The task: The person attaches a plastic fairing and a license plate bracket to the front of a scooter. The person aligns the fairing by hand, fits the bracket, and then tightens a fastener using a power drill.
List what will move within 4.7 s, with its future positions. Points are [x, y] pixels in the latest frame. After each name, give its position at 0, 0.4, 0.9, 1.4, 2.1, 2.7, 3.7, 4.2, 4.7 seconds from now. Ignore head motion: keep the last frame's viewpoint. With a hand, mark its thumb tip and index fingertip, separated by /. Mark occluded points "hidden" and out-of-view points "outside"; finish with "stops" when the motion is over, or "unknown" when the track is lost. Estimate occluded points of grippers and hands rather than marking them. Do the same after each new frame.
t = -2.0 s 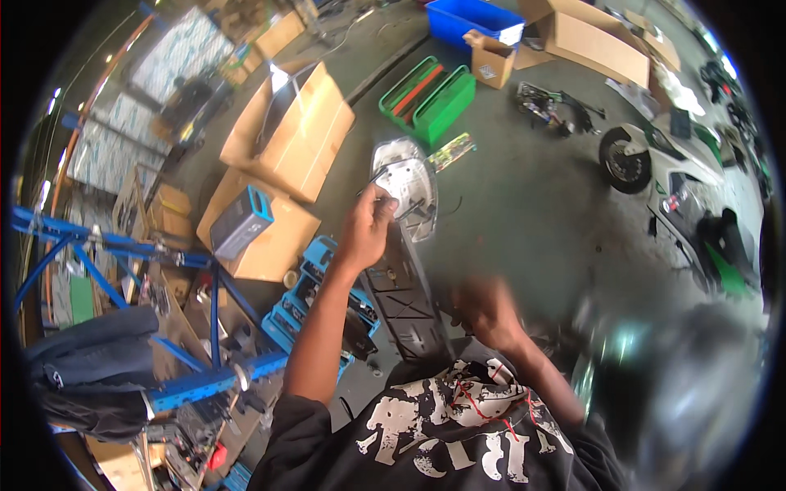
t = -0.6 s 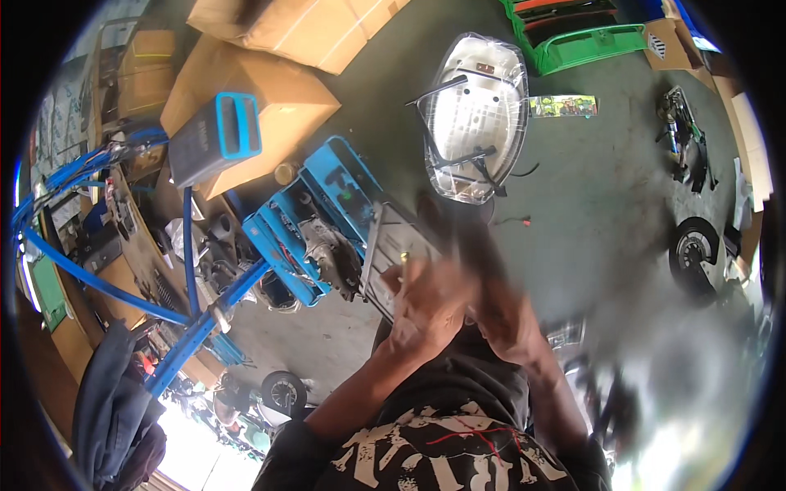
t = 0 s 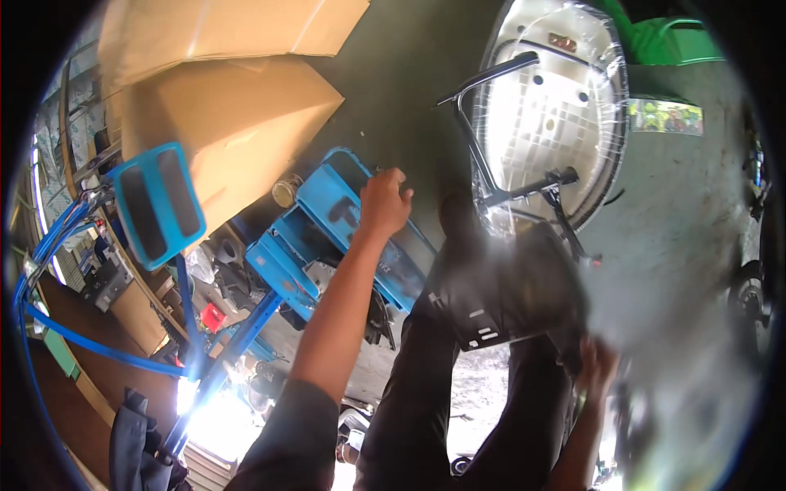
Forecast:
black license plate bracket: [504, 292] [506, 317] [503, 309] [504, 300] outside outside outside outside [642, 454]
left hand: [411, 190]/[403, 179] [380, 178]/[380, 175] [381, 174]/[380, 166] [435, 189]/[429, 173] unknown
right hand: [588, 338]/[577, 348] [580, 375]/[589, 363] [573, 376]/[592, 353] [582, 350]/[572, 362] outside outside outside outside [614, 467]/[614, 465]

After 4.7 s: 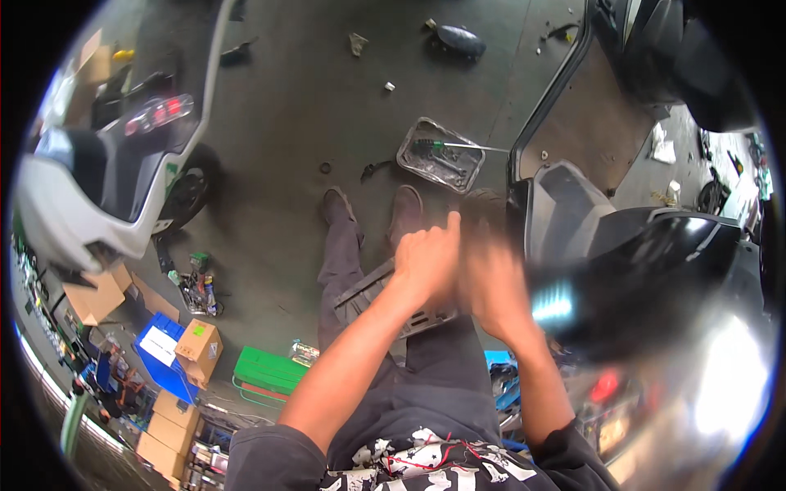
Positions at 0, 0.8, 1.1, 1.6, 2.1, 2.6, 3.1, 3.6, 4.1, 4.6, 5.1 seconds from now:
black license plate bracket: [387, 302] [279, 227] [284, 219] [301, 213] [302, 215] [301, 212] [298, 213] [333, 238] [348, 302] [404, 414] [301, 457]
small metal bolt: hidden hidden [262, 171] [280, 171] [282, 173] [283, 172] [281, 173] hidden hidden hidden hidden
small metal nut: hidden hidden hidden hidden hidden hidden hidden hidden [417, 254] [434, 386] [412, 431]
left hand: [442, 252]/[444, 224] [255, 173]/[252, 168] [261, 171]/[257, 168] [279, 168]/[275, 165] [281, 173]/[277, 167] [282, 171]/[278, 166] [280, 171]/[276, 168] [307, 186]/[305, 181] [365, 213]/[362, 202] [413, 372]/[405, 359] [414, 432]/[414, 409]
right hand: [468, 282]/[468, 274] [451, 174]/[458, 167] [453, 162]/[458, 157] [453, 151]/[457, 151] [454, 152]/[460, 152] [453, 153]/[460, 150] [450, 157]/[456, 157] [433, 173]/[432, 174] [425, 262]/[431, 252] [426, 393]/[433, 384] [416, 441]/[430, 417]

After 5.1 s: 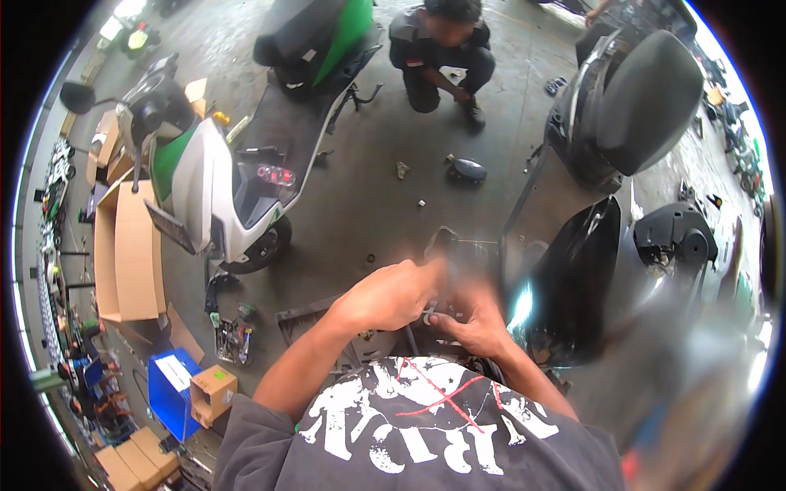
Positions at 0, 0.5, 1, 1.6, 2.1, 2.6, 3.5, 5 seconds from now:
black license plate bracket: [356, 338] [362, 342] [363, 328] [303, 355] [310, 320] [349, 282] [387, 291] [380, 439]
left hand: [431, 292]/[431, 282] [424, 289]/[420, 281] [421, 277]/[418, 263] [360, 276]/[362, 269] [303, 246]/[302, 236] [332, 250]/[334, 241] [383, 268]/[378, 258] [417, 417]/[415, 407]
right hand: [432, 317]/[440, 313] [441, 318]/[440, 313] [436, 313]/[431, 306] [391, 282]/[375, 258] [354, 275]/[353, 267] [387, 271]/[389, 260] [426, 268]/[432, 265] [444, 441]/[445, 423]

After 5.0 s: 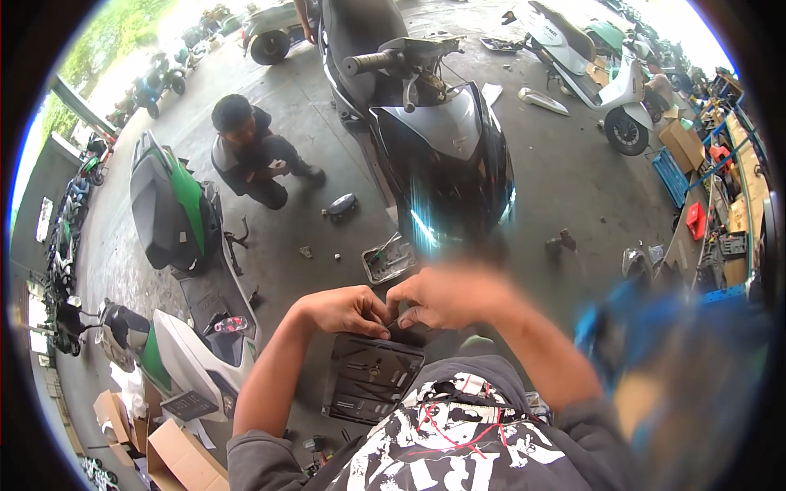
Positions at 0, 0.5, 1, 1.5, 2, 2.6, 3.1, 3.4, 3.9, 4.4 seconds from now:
black license plate bracket: [375, 374] [456, 367] [508, 313] [478, 283] [487, 253] [532, 233] [523, 292] [528, 293] [518, 298] [488, 317]
cordless power drill with extension bar: [561, 244] [561, 244] [561, 244] [561, 244] [561, 244] [561, 244] [561, 244] [555, 256] [586, 260] [617, 291]
small metal bolt: hidden [467, 302] [487, 252] [439, 232] [468, 202] [494, 209] hidden hidden hidden hidden
left hand: [386, 337]/[385, 336] [459, 316]/[453, 318] [488, 267]/[484, 276] [441, 245]/[445, 247] [466, 215]/[461, 224] [488, 215]/[486, 213] [496, 267]/[494, 264] [507, 269]/[505, 265] [488, 291]/[486, 284] [448, 313]/[443, 308]
right hand: [403, 325]/[393, 315] [512, 312]/[515, 296] [516, 289]/[521, 290] [507, 260]/[518, 256] [498, 230]/[491, 200] [547, 211]/[555, 181] [570, 248]/[557, 263] [565, 257]/[558, 259] [586, 271]/[588, 268] [630, 297]/[615, 276]

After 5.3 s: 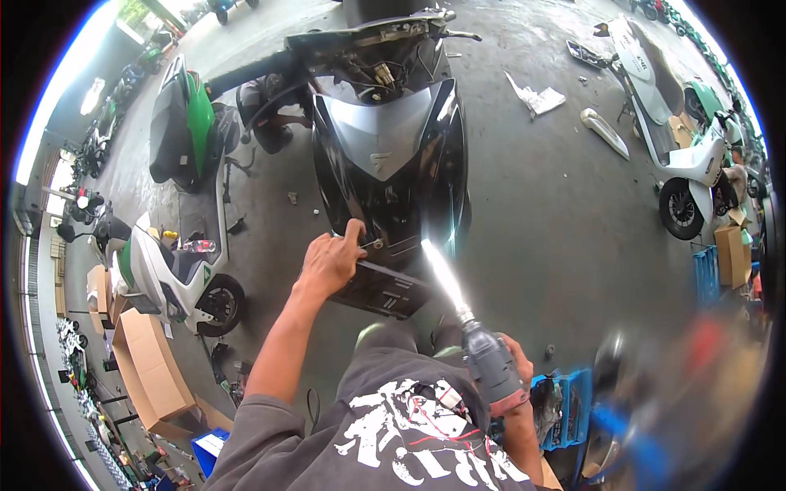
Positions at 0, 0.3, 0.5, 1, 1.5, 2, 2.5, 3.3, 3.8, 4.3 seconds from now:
black license plate bracket: [378, 288] [387, 258] [389, 253] [382, 240] [384, 244] [392, 244] [414, 269] [420, 265] [456, 310] [498, 295]
cordless power drill with extension bar: [491, 366] [455, 351] [436, 340] [412, 327] [414, 324] [446, 359] [503, 412] [532, 382] [546, 382] [539, 357]
metal socket: [429, 248] [406, 237] [404, 230] [400, 219] [403, 220] [425, 237] [561, 272] [622, 279] [584, 333] [566, 354]
small metal bolt: [377, 243] [397, 225] hidden hidden hidden hidden hidden hidden hidden hidden
left hand: [356, 251]/[355, 234] [382, 232]/[376, 215] [388, 232]/[382, 214] [388, 223]/[386, 207] [389, 226]/[389, 209] [393, 225]/[393, 211] [419, 227]/[421, 209] [416, 219]/[418, 202] [464, 275]/[463, 262] [504, 266]/[504, 260]
right hand: [473, 367]/[493, 334] [450, 358]/[467, 317] [431, 348]/[451, 310] [400, 331]/[426, 304] [413, 332]/[436, 294] [434, 355]/[457, 337] [486, 423]/[493, 401] [524, 395]/[545, 372] [570, 427]/[562, 387] [533, 356]/[534, 354]

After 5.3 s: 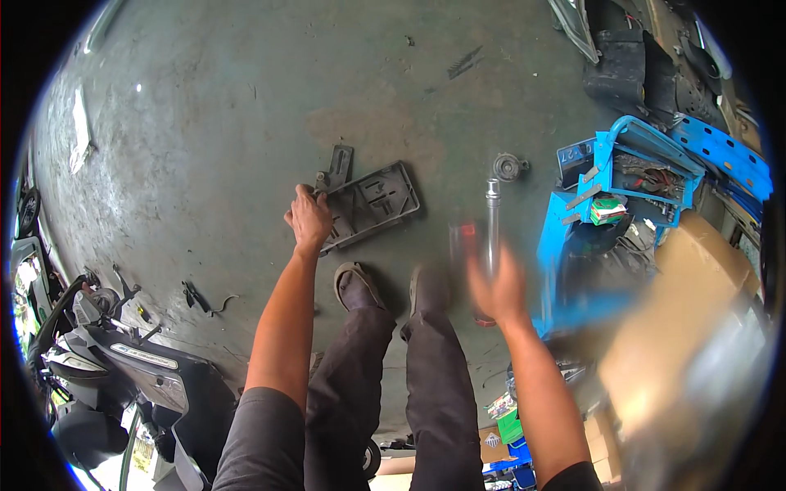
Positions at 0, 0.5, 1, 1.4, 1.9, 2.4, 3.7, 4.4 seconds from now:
cordless power drill with extension bar: [481, 264] [481, 249] [479, 242] [477, 242] [446, 264] [473, 261] [453, 243] [461, 288]
metal socket: [494, 188] [471, 183] [396, 62] outside outside hidden hidden hidden
left hand: [322, 195]/[309, 191] [454, 171]/[461, 178] [441, 135]/[443, 162] [443, 119]/[445, 147] outside [584, 193]/[587, 180] [639, 195]/[638, 192] [593, 176]/[591, 155]
right hand: [477, 269]/[487, 263] [469, 251]/[479, 244] [453, 246]/[462, 246] [449, 237]/[457, 239] [405, 267]/[413, 257] [445, 247]/[453, 247] [468, 274]/[451, 260] [480, 296]/[490, 268]

